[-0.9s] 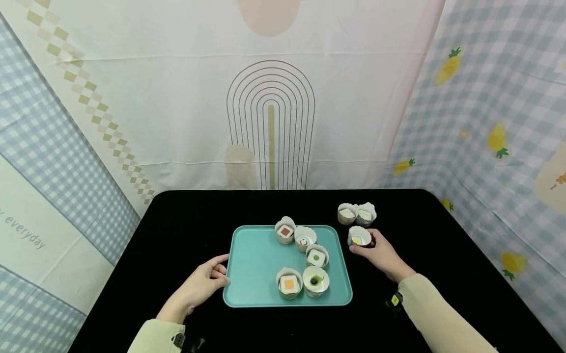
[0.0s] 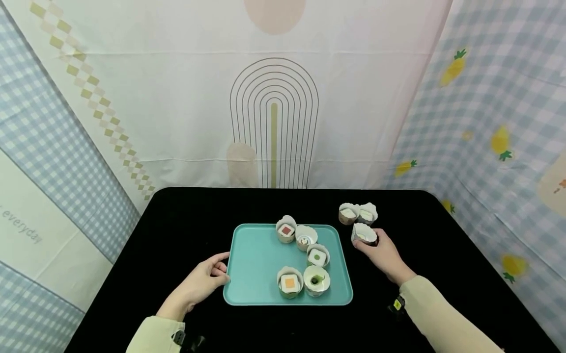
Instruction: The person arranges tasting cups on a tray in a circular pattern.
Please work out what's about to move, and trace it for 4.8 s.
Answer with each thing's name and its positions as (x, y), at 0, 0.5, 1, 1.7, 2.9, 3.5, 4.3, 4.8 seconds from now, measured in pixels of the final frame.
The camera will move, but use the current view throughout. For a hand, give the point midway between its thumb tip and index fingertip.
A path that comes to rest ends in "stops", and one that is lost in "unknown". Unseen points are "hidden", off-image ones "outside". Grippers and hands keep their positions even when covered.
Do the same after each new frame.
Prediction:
white paper cup with yellow-marked sample: (363, 235) (345, 222) (291, 245) (274, 251) (267, 265) (267, 270) stops
right hand: (362, 235) (341, 224) (289, 245) (274, 248) (266, 262) (266, 268) (289, 245) (350, 213)

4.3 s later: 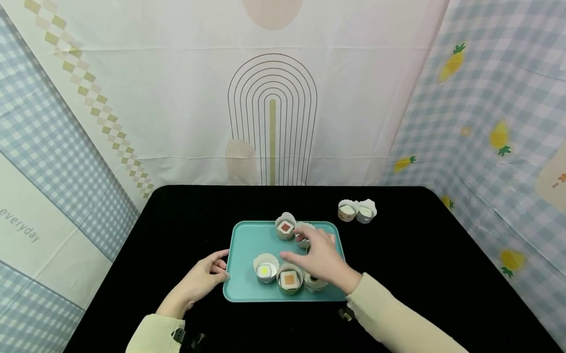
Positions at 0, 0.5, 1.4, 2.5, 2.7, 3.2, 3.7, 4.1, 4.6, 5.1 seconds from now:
gray paper cup with pale sample: (366, 211) (366, 211) (366, 211) (369, 209) (370, 210) (375, 205) (317, 207) (284, 223) (275, 228) (270, 235)
right hand: (288, 242) (349, 210) (375, 211) (365, 212) (366, 213) (372, 203) (314, 206) (282, 223) (273, 228) (267, 236)

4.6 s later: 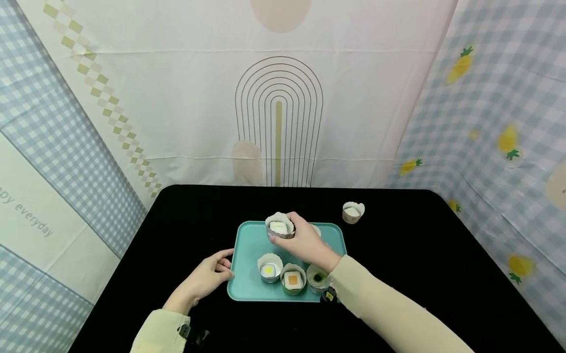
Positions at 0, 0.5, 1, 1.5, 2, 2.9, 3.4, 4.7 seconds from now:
gray paper cup with pale sample: (279, 227) (274, 234) (271, 236) (268, 238) (266, 241) (266, 244) (264, 246) (261, 249)
right hand: (277, 228) (271, 236) (274, 232) (271, 234) (268, 239) (270, 238) (270, 240) (281, 225)

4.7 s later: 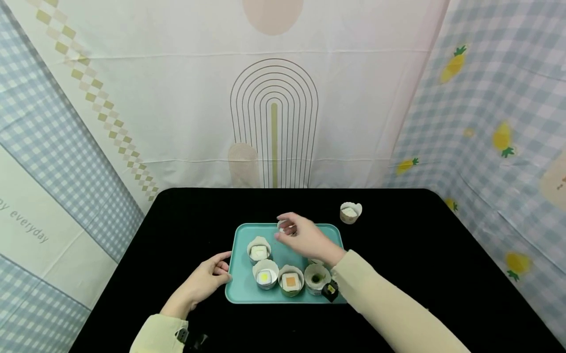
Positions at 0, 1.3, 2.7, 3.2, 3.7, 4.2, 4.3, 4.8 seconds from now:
tan paper cup with white sample: (350, 213) (350, 213) (351, 212) (352, 213) (350, 213) (354, 211) (357, 209) (327, 202)
right hand: (278, 226) (356, 205) (351, 213) (349, 214) (350, 213) (352, 211) (355, 208) (323, 203)

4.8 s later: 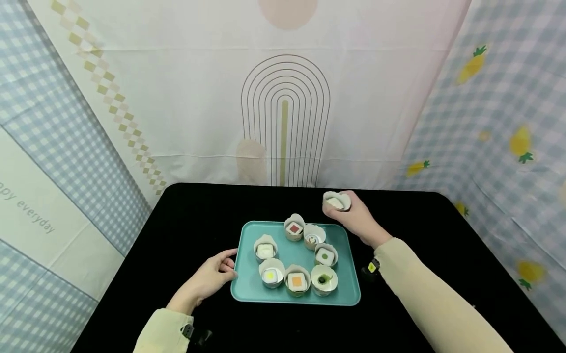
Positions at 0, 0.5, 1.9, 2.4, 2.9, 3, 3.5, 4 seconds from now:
tan paper cup with white sample: (336, 203) (285, 216) (272, 221) (273, 229) (274, 231) (275, 232) (277, 234) (278, 235)
right hand: (332, 203) (284, 215) (269, 218) (273, 221) (277, 222) (278, 223) stops

